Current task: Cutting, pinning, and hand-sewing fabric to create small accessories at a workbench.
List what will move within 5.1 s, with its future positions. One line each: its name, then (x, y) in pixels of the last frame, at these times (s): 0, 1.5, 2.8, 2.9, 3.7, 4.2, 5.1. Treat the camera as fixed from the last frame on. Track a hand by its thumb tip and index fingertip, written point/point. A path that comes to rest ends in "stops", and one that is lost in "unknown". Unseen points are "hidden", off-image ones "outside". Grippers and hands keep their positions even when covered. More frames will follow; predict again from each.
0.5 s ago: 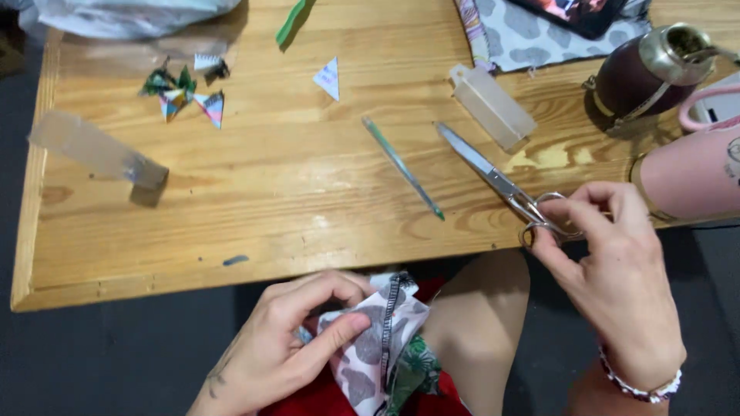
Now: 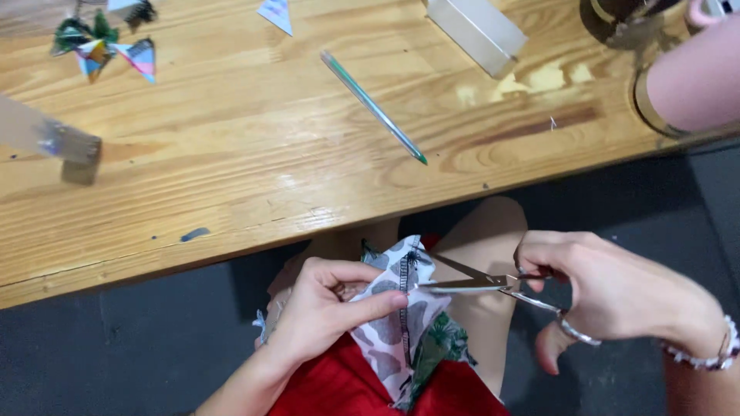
silver metal scissors: (504, 284) (505, 305) (517, 316) (519, 314) (517, 309) (514, 308) (472, 314)
grey-spotted and leaf-print fabric pouch: (407, 321) (403, 286) (414, 315) (414, 315) (406, 314) (402, 306) (399, 318)
left hand: (404, 302)/(405, 289) (408, 318)/(404, 298) (424, 333)/(427, 323) (425, 332)/(425, 325) (418, 329)/(419, 323) (413, 322)/(417, 310) (404, 335)/(404, 322)
right hand: (534, 376)/(552, 287) (540, 382)/(569, 312) (566, 406)/(583, 320) (567, 406)/(582, 321) (557, 400)/(587, 312) (543, 384)/(584, 312) (497, 389)/(532, 313)

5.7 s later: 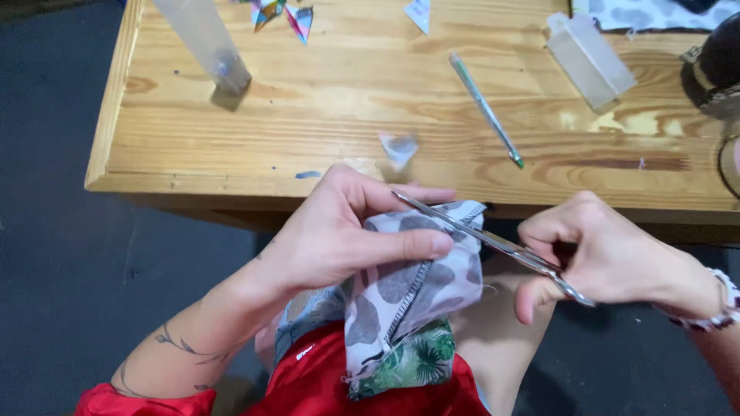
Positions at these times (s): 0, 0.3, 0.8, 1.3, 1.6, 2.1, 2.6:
silver metal scissors: (499, 244) (521, 194) (588, 159) (615, 126) stops
grey-spotted and leaf-print fabric pouch: (410, 298) (414, 289) (431, 298) (441, 306) (433, 303) (415, 298) (464, 289)
grey-white triangular fabric scrap with black stitching: (398, 150) (323, 78) stops
left hand: (443, 249)/(452, 231) (442, 247)/(453, 222) (447, 296)/(443, 288) (459, 298)/(452, 292) (460, 312)/(454, 304) (426, 286)/(425, 277) (464, 257)/(467, 254)
right hand: (514, 316)/(572, 263) (514, 253)/(570, 238) (591, 224)/(621, 227) (598, 159)/(595, 131) (363, 127)/(359, 136) (432, 165)/(398, 158) (534, 325)/(530, 314)

